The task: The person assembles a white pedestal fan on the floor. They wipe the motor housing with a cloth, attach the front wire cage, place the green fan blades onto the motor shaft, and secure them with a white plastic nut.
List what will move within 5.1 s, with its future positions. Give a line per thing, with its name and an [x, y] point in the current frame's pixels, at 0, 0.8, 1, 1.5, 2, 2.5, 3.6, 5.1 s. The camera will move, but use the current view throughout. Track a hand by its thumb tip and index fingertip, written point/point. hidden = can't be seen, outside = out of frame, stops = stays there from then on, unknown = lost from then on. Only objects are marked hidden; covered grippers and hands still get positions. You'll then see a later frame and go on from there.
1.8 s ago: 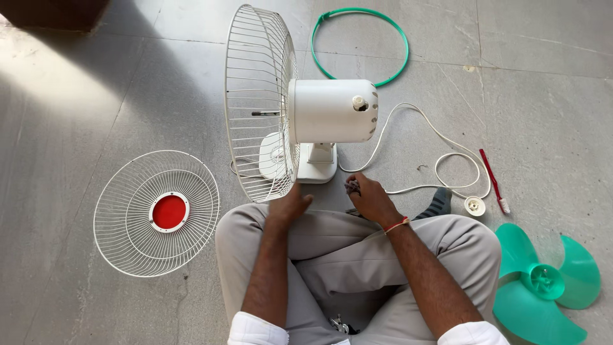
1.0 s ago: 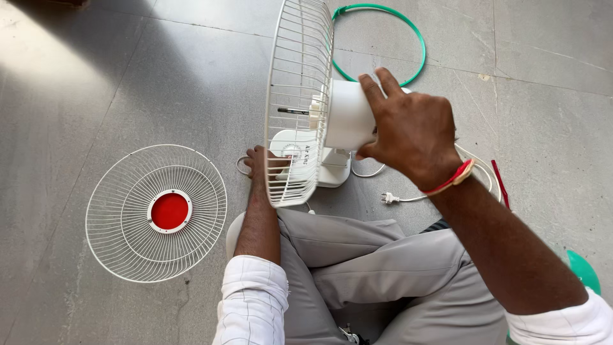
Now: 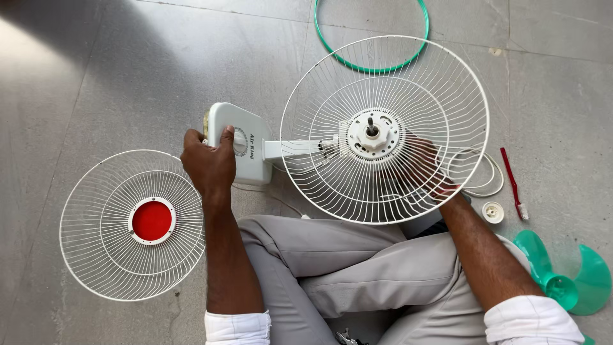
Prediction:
white fan body with rear wire cage: [335, 144] [329, 149] [326, 153] stops
grey-brown cloth rag: [424, 178] [412, 178] [453, 188] [410, 258] [394, 254] [403, 262] [401, 265] [279, 177]
green three-blade fan propeller: [559, 289] [559, 289] [559, 289] [559, 289] [559, 289] [561, 286] [468, 160] [368, 139]
left hand: [230, 128]/[212, 137] [234, 130]/[201, 125] [231, 148]/[181, 143] [409, 277]/[401, 250] [378, 268]/[392, 252] [397, 281]/[400, 259] [404, 261]/[390, 257] [275, 148]/[277, 149]
right hand: [385, 170]/[391, 146] [405, 174]/[403, 166] [457, 179]/[453, 171] [411, 263]/[400, 252] [528, 245]/[546, 228] [554, 303]/[559, 307] [451, 171]/[471, 145] [368, 172]/[349, 125]

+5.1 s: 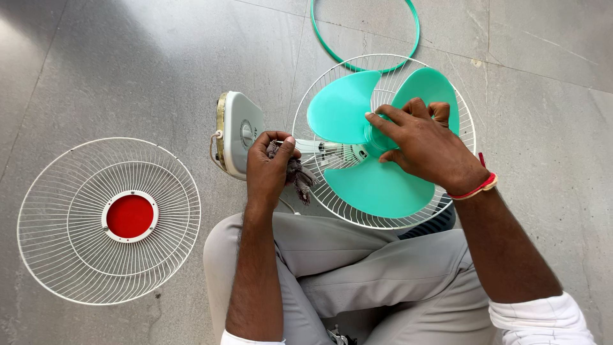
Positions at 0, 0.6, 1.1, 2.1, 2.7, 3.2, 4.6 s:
grey-brown cloth rag: [292, 168] [292, 190] [298, 206] [296, 191] [314, 138] [346, 147] [405, 247]
green three-blade fan propeller: [383, 136] [389, 134] [383, 136] [385, 139] [384, 141] [380, 151] [386, 145]
left hand: [291, 139]/[291, 139] [306, 148]/[309, 157] [317, 160]/[322, 169] [293, 145]/[300, 153] [318, 146]/[314, 120] [343, 177]/[349, 145] [420, 254]/[407, 254]
right hand: [383, 168]/[368, 121] [449, 147]/[462, 120] [476, 141]/[471, 128] [471, 145]/[459, 145] [456, 145]/[467, 120] [426, 157]/[433, 158] [461, 223]/[471, 199]

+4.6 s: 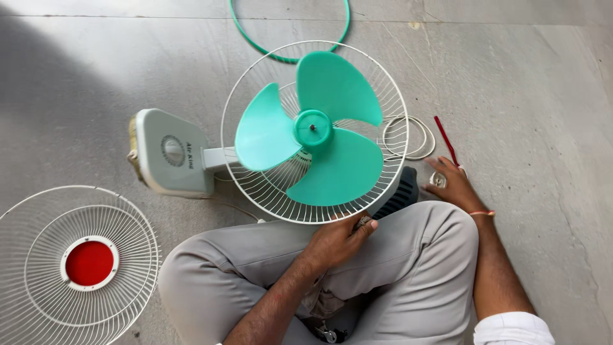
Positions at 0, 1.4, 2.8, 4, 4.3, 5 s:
grey-brown cloth rag: [360, 223] [308, 268] stops
white plastic blade nut: [438, 179] [319, 102] [309, 121] stops
left hand: [375, 226]/[366, 229] [297, 134]/[279, 103] [300, 147]/[312, 121] stops
right hand: [425, 185]/[429, 159] [324, 117]/[327, 84] [316, 127]/[305, 101] [313, 132]/[294, 92] stops

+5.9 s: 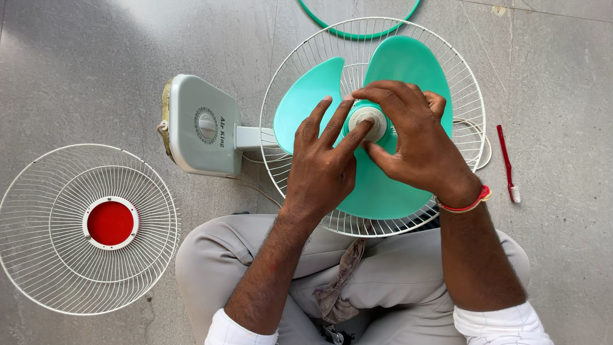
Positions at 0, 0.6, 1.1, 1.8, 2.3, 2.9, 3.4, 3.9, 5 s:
left hand: [346, 149]/[369, 121] [346, 147]/[369, 120] [346, 149]/[370, 121] [347, 150]/[370, 121] [345, 153]/[369, 119] [345, 155]/[355, 111] [350, 155]/[353, 117] [348, 153]/[347, 118] [348, 152]/[351, 121]
right hand: [372, 148]/[359, 99] [377, 139]/[359, 93] [367, 140]/[362, 94] [366, 134]/[361, 93] [363, 136]/[356, 95] [354, 141]/[364, 93] [356, 148]/[373, 111] [357, 149]/[371, 113] [373, 121]/[375, 105]

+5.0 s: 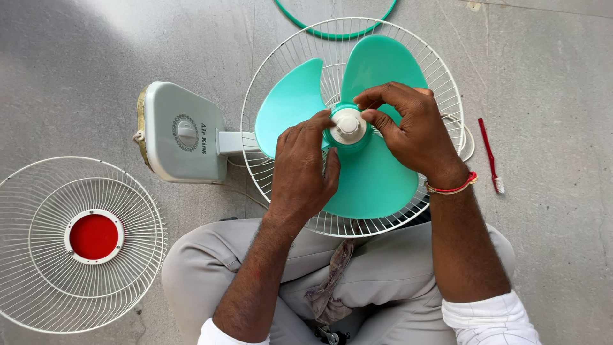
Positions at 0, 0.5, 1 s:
right hand: [355, 119]/[355, 102] [348, 142]/[353, 112] [333, 140]/[351, 118]

